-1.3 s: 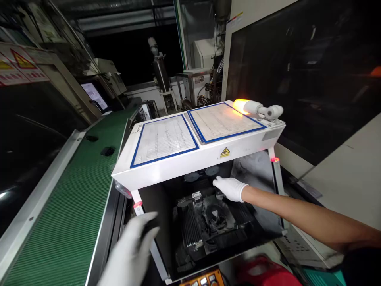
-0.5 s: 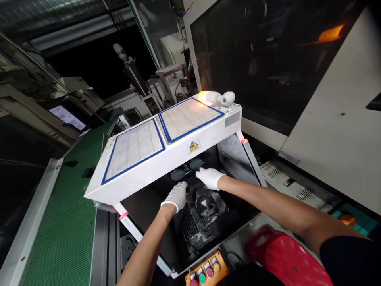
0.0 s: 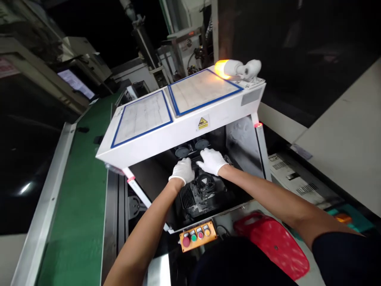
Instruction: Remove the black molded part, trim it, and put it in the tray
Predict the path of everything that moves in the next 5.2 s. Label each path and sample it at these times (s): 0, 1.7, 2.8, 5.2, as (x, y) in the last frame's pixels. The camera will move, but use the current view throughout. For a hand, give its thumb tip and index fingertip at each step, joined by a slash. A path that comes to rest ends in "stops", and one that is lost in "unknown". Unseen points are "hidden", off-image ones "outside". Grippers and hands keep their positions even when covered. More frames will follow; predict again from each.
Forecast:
right hand: (198, 162)/(204, 157) outside outside unknown

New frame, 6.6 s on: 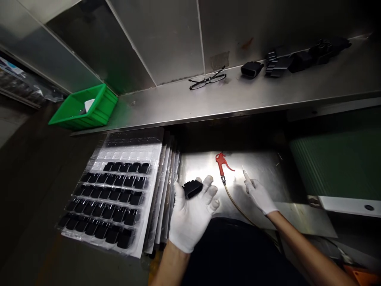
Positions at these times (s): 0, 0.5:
black molded plastic part: (192, 188) (200, 195)
white-handled trimming knife: (248, 178) (230, 182)
left hand: (179, 181)/(202, 179) (197, 184)/(205, 185)
right hand: (245, 180)/(249, 188) (226, 185)/(230, 195)

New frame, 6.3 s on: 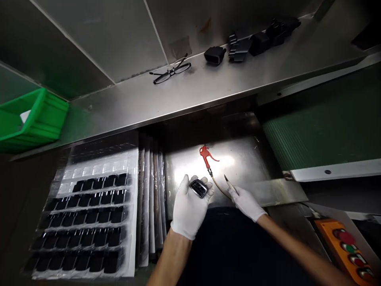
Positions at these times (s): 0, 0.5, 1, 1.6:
black molded plastic part: (198, 188) (197, 192) (196, 194) (171, 205)
white-handled trimming knife: (231, 186) (229, 189) (227, 190) (224, 166)
left hand: (189, 175)/(198, 179) (187, 184)/(197, 178) (187, 184)/(194, 180) (166, 199)/(172, 198)
right hand: (229, 189)/(230, 196) (227, 191)/(230, 200) (225, 193)/(229, 201) (220, 171)/(224, 167)

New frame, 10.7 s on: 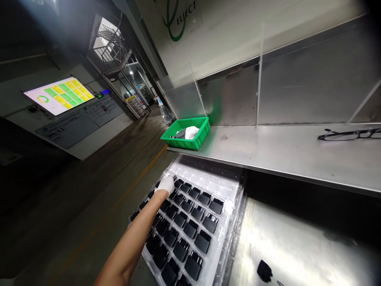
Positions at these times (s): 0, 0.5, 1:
black molded plastic part: (174, 179) (173, 179) (185, 182)
left hand: (177, 183)/(174, 180) (178, 184)/(175, 182) (270, 263)/(258, 241)

